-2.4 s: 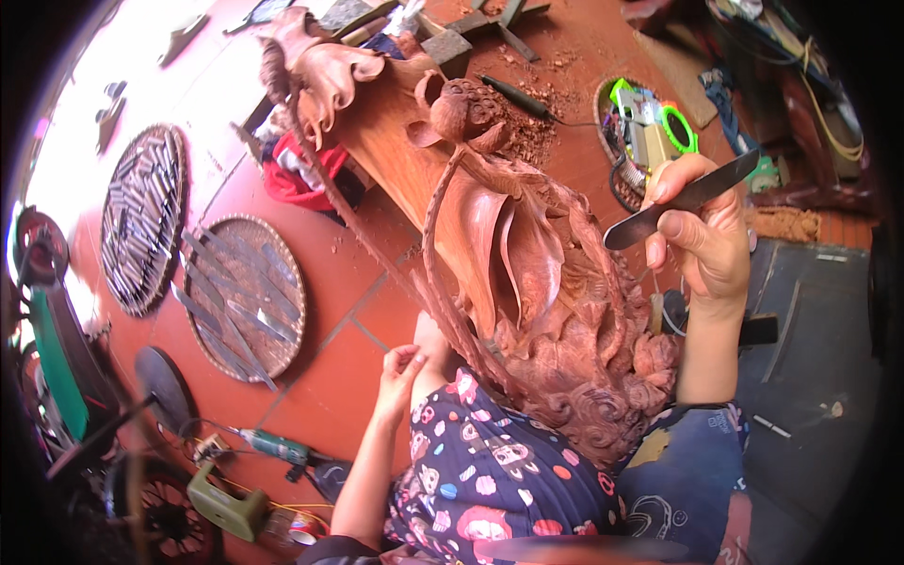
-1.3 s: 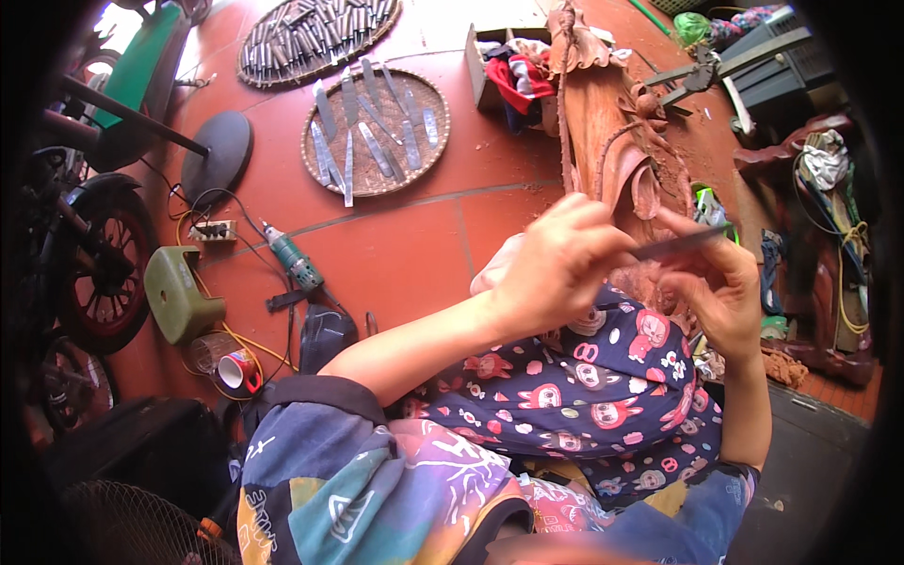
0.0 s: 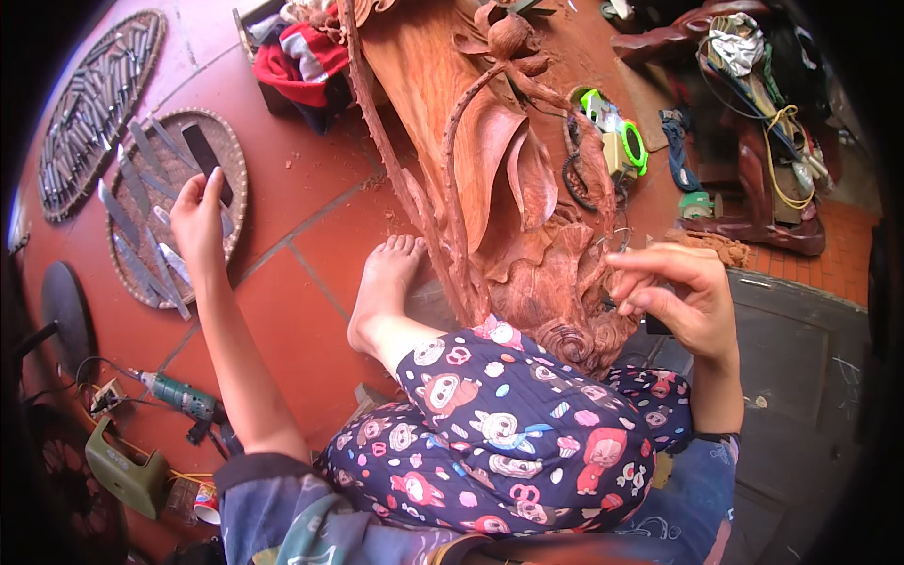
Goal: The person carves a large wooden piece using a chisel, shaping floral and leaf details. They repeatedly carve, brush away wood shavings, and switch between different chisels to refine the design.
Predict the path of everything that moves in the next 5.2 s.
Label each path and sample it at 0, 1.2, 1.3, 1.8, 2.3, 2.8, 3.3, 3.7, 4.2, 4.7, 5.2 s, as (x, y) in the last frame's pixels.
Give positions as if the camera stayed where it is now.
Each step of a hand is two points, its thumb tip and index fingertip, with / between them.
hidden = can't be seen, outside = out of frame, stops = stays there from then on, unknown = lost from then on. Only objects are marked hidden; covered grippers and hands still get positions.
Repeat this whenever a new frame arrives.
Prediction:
dark pointed chisel blade with square end: (208, 164) (534, 209) (538, 204) (549, 181) (542, 146) (542, 167) (533, 207) (540, 156) (544, 191) (561, 177) (543, 171)
left hand: (218, 175)/(222, 185) (567, 366)/(529, 218) (572, 348)/(528, 204) (582, 308)/(526, 169) (583, 297)/(516, 151) (579, 309)/(518, 164) (578, 330)/(519, 183) (580, 308)/(515, 166) (576, 310)/(511, 181) (582, 318)/(508, 173) (579, 319)/(503, 163)
right hand: (620, 306)/(603, 259) (499, 225)/(502, 214) (503, 217)/(507, 204) (501, 208)/(504, 191) (502, 182)/(506, 174) (507, 191)/(509, 186) (503, 207)/(505, 198) (504, 189)/(505, 179) (515, 199)/(512, 179) (510, 210)/(510, 189) (502, 194)/(504, 174)

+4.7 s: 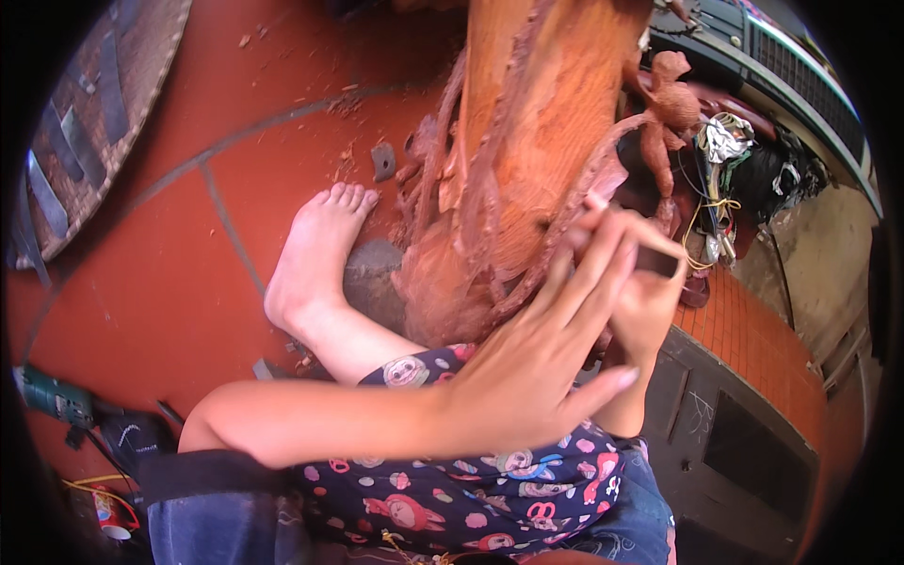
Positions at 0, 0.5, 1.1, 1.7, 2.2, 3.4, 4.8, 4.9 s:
dark pointed chisel blade with square end: (636, 256) (610, 228) (612, 214) (608, 242) (648, 229) (595, 211) (626, 177) (601, 215)
left hand: (620, 390)/(616, 241) (602, 380)/(616, 227) (597, 367)/(620, 219) (590, 435)/(653, 325) (558, 462)/(598, 360) (606, 362)/(651, 245) (609, 331)/(637, 202) (601, 350)/(636, 223)
right hand: (565, 251)/(571, 226) (561, 227)/(572, 208) (574, 215)/(575, 202) (579, 234)/(585, 224) (660, 233)/(660, 194) (558, 226)/(561, 209) (573, 193)/(583, 196) (563, 217)/(576, 212)

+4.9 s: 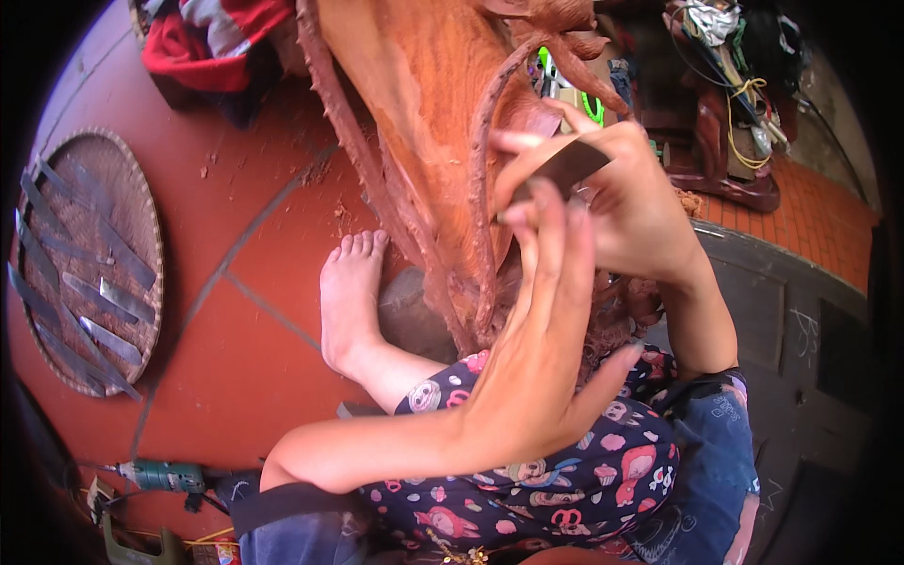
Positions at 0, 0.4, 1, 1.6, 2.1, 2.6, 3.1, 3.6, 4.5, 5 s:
dark pointed chisel blade with square end: (555, 175) (529, 146) (543, 162) (552, 165) (571, 111) (577, 204) (581, 125) (560, 123) (521, 132) (551, 153)
left hand: (620, 328)/(575, 175) (617, 320)/(548, 166) (619, 321)/(553, 172) (634, 325)/(572, 168) (662, 333)/(574, 151) (638, 398)/(630, 236) (647, 323)/(604, 149) (645, 314)/(580, 139) (633, 328)/(542, 158) (635, 329)/(555, 158)
right hand: (509, 199)/(527, 186) (499, 177)/(517, 169) (500, 169)/(521, 159) (512, 184)/(521, 166) (523, 165)/(541, 149) (540, 215)/(544, 195) (544, 183)/(530, 168) (526, 146)/(536, 150) (501, 170)/(519, 154) (504, 162)/(536, 167)

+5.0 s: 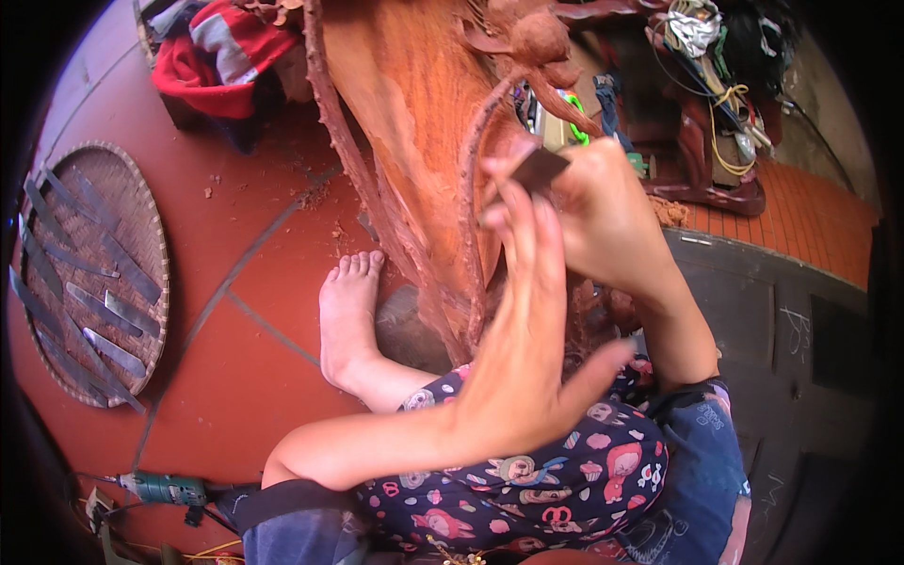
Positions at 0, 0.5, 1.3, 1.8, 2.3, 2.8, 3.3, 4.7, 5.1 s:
dark pointed chisel blade with square end: (530, 178) (541, 106) (548, 162) (688, 169) (709, 217) (694, 239) (711, 294) (558, 169) (549, 194)
left hand: (613, 335)/(530, 185) (637, 289)/(548, 130) (640, 333)/(562, 169) (607, 456)/(639, 343) (449, 379)/(455, 362) (478, 380)/(473, 370) (552, 309)/(513, 270) (616, 345)/(597, 202) (600, 341)/(556, 204)
right hand: (487, 188)/(516, 192) (503, 157)/(507, 145) (514, 181)/(512, 164) (658, 160)/(626, 124) (697, 221)/(687, 176) (676, 245)/(667, 212) (682, 308)/(674, 283) (509, 216)/(503, 195) (508, 217)/(496, 203)

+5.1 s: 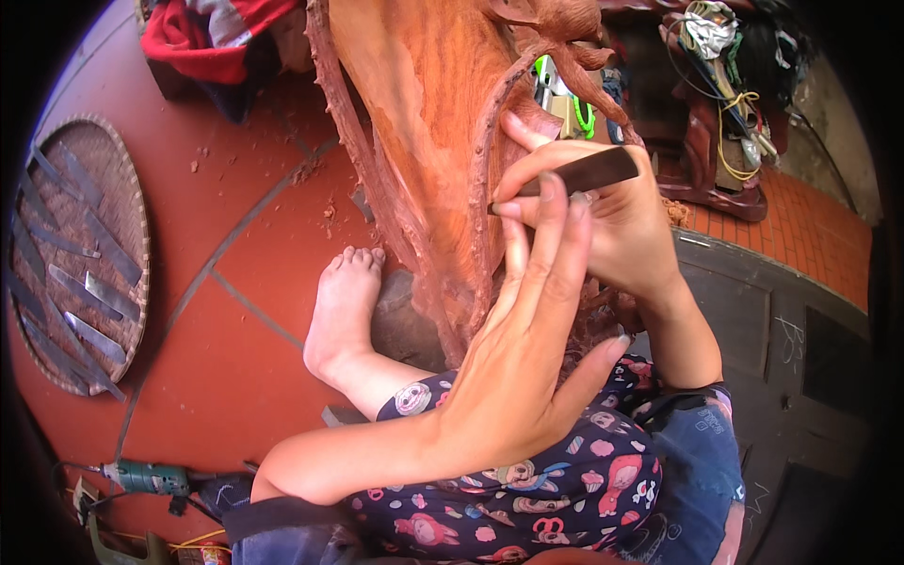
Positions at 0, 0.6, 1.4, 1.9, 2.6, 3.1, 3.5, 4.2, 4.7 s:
dark pointed chisel blade with square end: (565, 179) (599, 123) (628, 132) (587, 163) (593, 150) (608, 123) (598, 144) (607, 116) (605, 143)
left hand: (610, 340)/(579, 190) (643, 288)/(611, 130) (639, 329)/(655, 168) (629, 329)/(629, 174) (643, 312)/(611, 142) (651, 289)/(617, 117) (642, 312)/(608, 143) (645, 278)/(622, 108) (635, 312)/(609, 140)
right hand: (519, 200)/(507, 185) (536, 155)/(532, 133) (598, 144)/(589, 118) (554, 175)/(548, 167) (561, 151)/(556, 132) (572, 130)/(563, 104) (569, 142)/(562, 120) (577, 111)/(572, 93) (567, 145)/(554, 126)

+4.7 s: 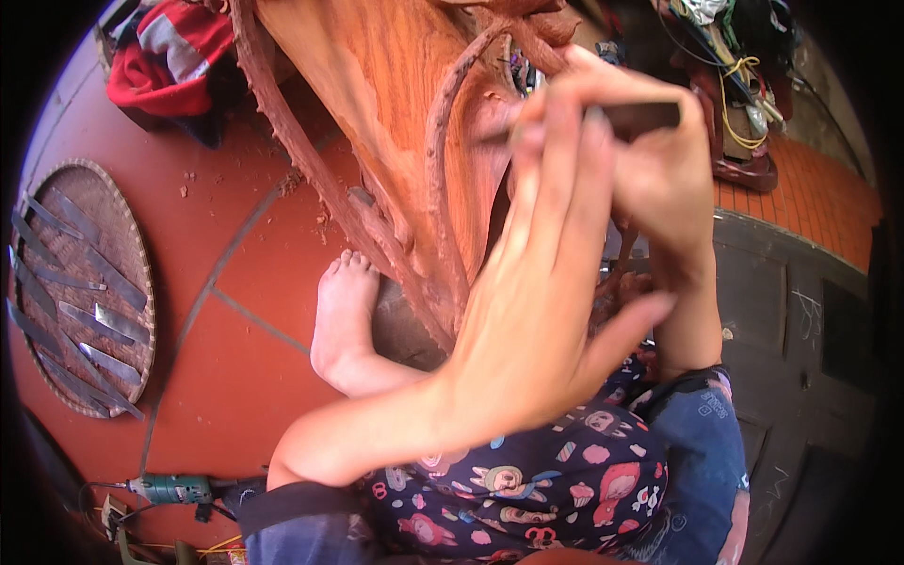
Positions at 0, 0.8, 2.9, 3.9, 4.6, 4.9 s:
dark pointed chisel blade with square end: (582, 124) (576, 104) (554, 174) (560, 153) (598, 109) (727, 149)
left hand: (632, 308)/(580, 122) (636, 276)/(573, 88) (621, 353)/(549, 153) (632, 305)/(552, 107) (615, 354)/(613, 189) (369, 383)/(375, 367)
right hand: (539, 132)/(523, 113) (548, 100)/(534, 81) (539, 128)/(522, 111) (532, 134)/(527, 98) (573, 107)/(560, 77) (744, 149)/(708, 106)

